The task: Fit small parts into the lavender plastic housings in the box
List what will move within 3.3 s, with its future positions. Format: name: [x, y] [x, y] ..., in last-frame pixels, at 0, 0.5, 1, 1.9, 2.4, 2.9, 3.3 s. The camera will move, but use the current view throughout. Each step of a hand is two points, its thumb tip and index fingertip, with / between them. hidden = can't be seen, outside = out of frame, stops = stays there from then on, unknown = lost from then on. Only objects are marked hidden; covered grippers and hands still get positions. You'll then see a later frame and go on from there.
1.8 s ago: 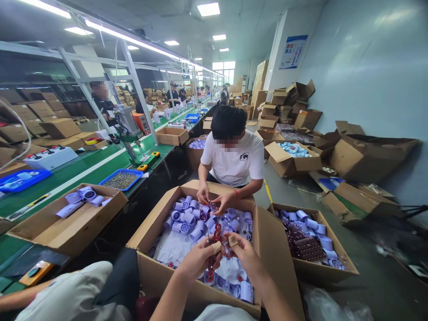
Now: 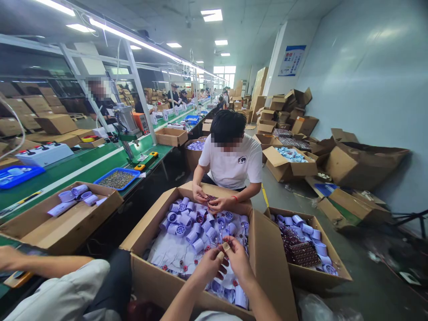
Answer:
left hand: [230, 250]/[226, 257] [229, 245]/[229, 257] [223, 241]/[222, 241] [221, 239]/[213, 223] unknown
right hand: [222, 240]/[222, 240] [227, 246]/[220, 240] [230, 235]/[229, 227] [257, 259]/[254, 258] [231, 264]/[228, 257] [277, 247]/[270, 242] [300, 254]/[290, 244]

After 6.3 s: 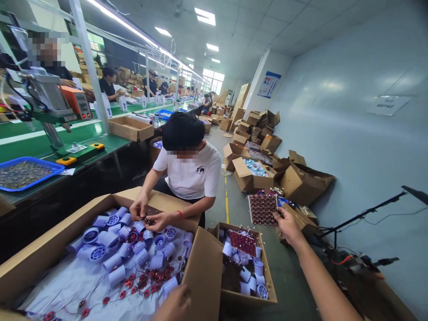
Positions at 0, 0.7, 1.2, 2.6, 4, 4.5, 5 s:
dark red circuit board panel: [263, 210] [256, 227] [275, 251] [319, 222] [285, 238] [261, 244] [251, 255]
red circuit board panel with wires: [242, 242] [242, 242] [242, 239] [263, 248] hidden [253, 239] [250, 237]
right hand: [270, 210]/[269, 209] [261, 229]/[263, 229] [274, 261]/[276, 260] [313, 236]/[317, 233] [286, 240]/[287, 241] [264, 245]/[265, 246] unknown

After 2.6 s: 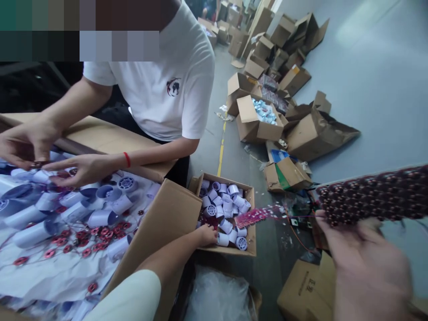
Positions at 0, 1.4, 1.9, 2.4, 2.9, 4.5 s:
dark red circuit board panel: [374, 196] [287, 204] [249, 200] [235, 209] [221, 218] [221, 218]
red circuit board panel with wires: [253, 217] hidden [244, 242] [237, 242] hidden hidden
right hand: [351, 216]/[365, 215] [293, 212]/[293, 212] [252, 204]/[254, 205] unknown

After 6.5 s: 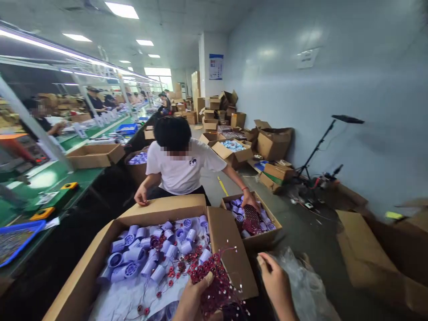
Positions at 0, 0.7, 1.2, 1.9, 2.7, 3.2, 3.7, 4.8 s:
red circuit board panel with wires: [213, 281] [251, 286] [258, 272] [279, 260] [197, 277] [194, 286] [190, 295] [190, 295]
red circuit board strip with wires: hidden hidden hidden hidden [285, 260] [235, 274] [217, 277] [226, 272]
left hand: [214, 271]/[215, 269] [255, 279]/[254, 276] [264, 271]/[261, 267] [287, 262]/[280, 257] [203, 269]/[198, 269] unknown
right hand: [261, 257]/[257, 256] [260, 274]/[255, 279] [271, 269]/[262, 264] [288, 264]/[285, 267] [283, 257]/[286, 263] [235, 272]/[238, 281] [220, 276]/[215, 269] [227, 277]/[216, 269]

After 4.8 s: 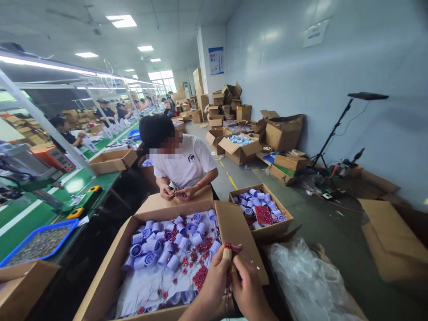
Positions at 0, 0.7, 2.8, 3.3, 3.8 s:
red circuit board strip with wires: [229, 259] [258, 246] [237, 248] [202, 271] [177, 273]
left hand: [231, 248]/[239, 246] [262, 239]/[267, 242] [232, 227]/[244, 235] [198, 256]/[209, 275] [177, 256]/[182, 266]
right hand: [231, 264]/[221, 257] [257, 259]/[246, 244] unknown

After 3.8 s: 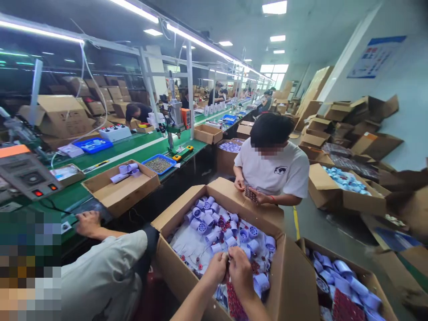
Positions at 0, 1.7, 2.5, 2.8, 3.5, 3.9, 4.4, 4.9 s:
red circuit board panel with wires: [235, 301] [248, 281] [257, 270] [260, 270] [258, 267] [262, 271] [267, 276] [267, 275]
left hand: [233, 250]/[232, 262] [232, 269]/[227, 273] [256, 273]/[251, 256] [260, 270]/[252, 263] [257, 263]/[249, 254] [261, 267]/[251, 258] [265, 270]/[255, 259] [261, 262]/[255, 257]
right hand: [231, 255]/[225, 256] [250, 277]/[245, 280] [264, 263]/[257, 263] [262, 255]/[258, 256] [261, 254]/[257, 252] [265, 257]/[261, 257] [270, 265]/[264, 265] [296, 289]/[285, 281]

